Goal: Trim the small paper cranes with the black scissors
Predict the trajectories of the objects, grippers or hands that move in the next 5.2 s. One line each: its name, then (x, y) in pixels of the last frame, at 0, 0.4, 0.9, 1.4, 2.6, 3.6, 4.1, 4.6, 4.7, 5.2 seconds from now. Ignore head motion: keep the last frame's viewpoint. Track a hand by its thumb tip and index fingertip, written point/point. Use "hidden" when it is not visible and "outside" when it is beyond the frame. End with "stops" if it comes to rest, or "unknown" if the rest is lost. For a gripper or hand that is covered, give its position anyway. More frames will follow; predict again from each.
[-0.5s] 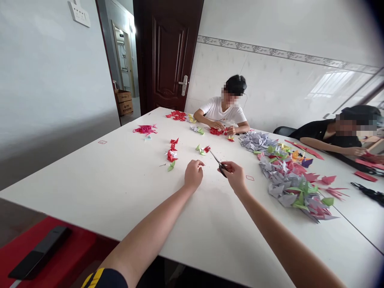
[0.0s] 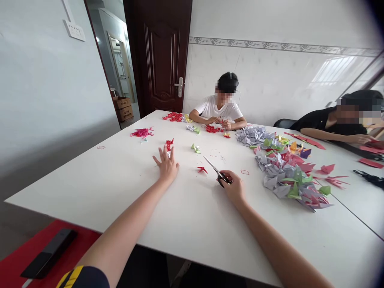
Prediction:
black-handled scissors: (220, 174) (219, 172) (221, 169) (238, 165) (230, 163) (226, 160) (223, 162) stops
bunch of small red and green paper cranes: (169, 147) (170, 146) (187, 147) (205, 159) (208, 159) stops
small green and white paper cranes: (196, 148) (196, 148) (196, 148) (206, 161) (209, 160) stops
left hand: (177, 163)/(172, 147) (174, 146)/(168, 136) (195, 145)/(195, 142) (205, 160)/(207, 154) (197, 160)/(202, 157) (202, 160)/(205, 160) (197, 157)/(202, 158) (202, 159)/(206, 161) (203, 159)/(206, 162) (202, 157)/(205, 158)
right hand: (220, 178)/(220, 173) (219, 177)/(219, 172) (220, 173)/(222, 169) (236, 167)/(237, 164) (233, 170)/(230, 163) (229, 165)/(228, 159) (227, 167)/(225, 161) (225, 169)/(222, 163) stops

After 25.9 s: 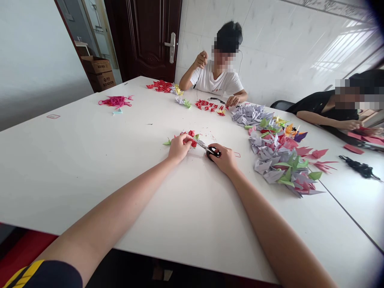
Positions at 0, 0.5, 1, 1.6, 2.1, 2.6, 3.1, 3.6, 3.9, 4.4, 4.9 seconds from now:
small red paper crane: (189, 141) (189, 141) (190, 142) (190, 142) (191, 142) (192, 144) (194, 147) (196, 148) (192, 144) (186, 142) (184, 140)
left hand: (191, 142)/(194, 143) (190, 142)/(193, 143) (191, 143)/(193, 143) (192, 144)/(194, 144) (191, 144)/(194, 144) (192, 146)/(195, 145) (193, 149)/(197, 149) (195, 149)/(197, 148) (191, 145)/(195, 145) (189, 141)/(191, 141) (185, 140)/(187, 139)

